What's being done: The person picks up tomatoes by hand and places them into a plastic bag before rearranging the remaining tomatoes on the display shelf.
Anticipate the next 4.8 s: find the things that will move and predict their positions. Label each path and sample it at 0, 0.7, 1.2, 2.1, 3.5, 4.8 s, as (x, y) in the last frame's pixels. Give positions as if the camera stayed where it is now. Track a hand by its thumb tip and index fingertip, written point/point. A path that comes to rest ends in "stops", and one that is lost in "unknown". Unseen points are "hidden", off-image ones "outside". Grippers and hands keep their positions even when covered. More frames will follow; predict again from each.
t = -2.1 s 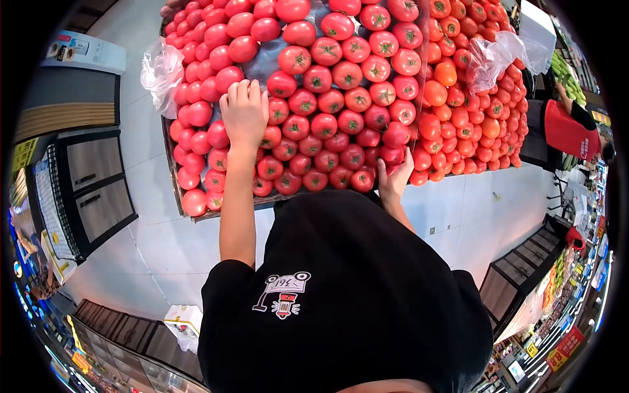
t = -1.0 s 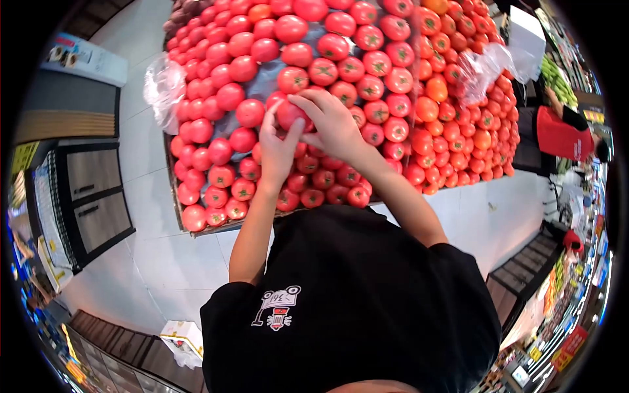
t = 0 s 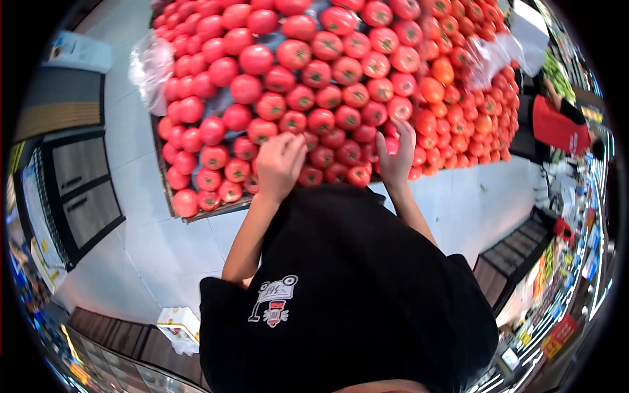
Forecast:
pinkish-red tomato: (359, 176) (363, 176) (257, 152) (201, 108) (233, 137) hidden
pinkish-red tomato: (390, 145) (390, 145) (390, 145) hidden (386, 148) outside
left hand: (303, 148)/(301, 137) (361, 189)/(365, 166) (274, 154)/(256, 137) (211, 106)/(201, 102) (307, 170)/(296, 152) (275, 128)/(241, 112)
right hand: (378, 135)/(393, 119) (365, 194)/(372, 170) (277, 163)/(257, 138) (214, 105)/(208, 98) (379, 157)/(403, 141) outside

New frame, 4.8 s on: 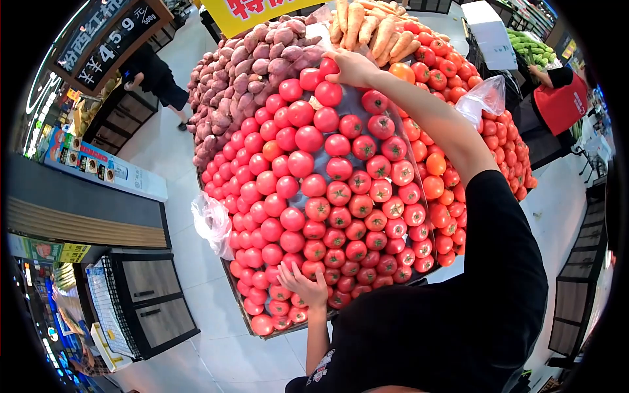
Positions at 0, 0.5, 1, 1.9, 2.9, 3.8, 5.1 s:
pinkish-red tomato: (329, 68) (302, 81) (289, 91) stops
pinkish-red tomato: (374, 101) (374, 101) (350, 89) (366, 76) (345, 69) stops
pinkish-red tomato: (381, 127) (381, 127) (381, 127) hidden (372, 78) (391, 90) (348, 102)
left hand: (320, 266)/(291, 261) (313, 260)/(288, 254) (312, 264)/(287, 259) (368, 84)/(358, 69) (350, 73)/(348, 59) (370, 109)/(367, 87) (336, 95)/(326, 55)
right hand: (326, 79)/(324, 55) (305, 91)/(292, 73) (360, 100)/(343, 79) (364, 111)/(346, 99) (370, 94)/(378, 63) (386, 103)/(396, 74) (346, 112)/(343, 90)

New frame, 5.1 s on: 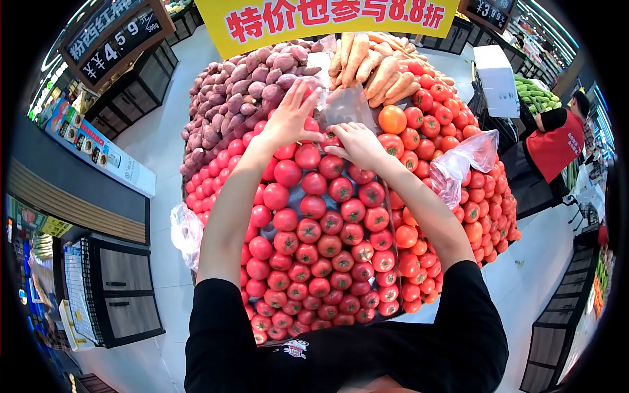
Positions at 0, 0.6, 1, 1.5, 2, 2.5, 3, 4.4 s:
pinkish-red tomato: (307, 92) (337, 108) (346, 120) (336, 109) (346, 122) (346, 122) (346, 122) hidden
left hand: (321, 133)/(318, 90) (330, 117)/(328, 100) (330, 117)/(329, 110) (288, 197)/(283, 187) (283, 277)/(271, 263) (290, 319)/(268, 308) (290, 318)/(257, 311) (268, 378)/(263, 371)
right hand: (328, 152)/(330, 129) (344, 140)/(338, 121) (352, 128)/(335, 104) (345, 108)/(333, 99) (364, 124)/(332, 110) (356, 154)/(351, 133) (350, 329)/(343, 323) (336, 389)/(338, 387)

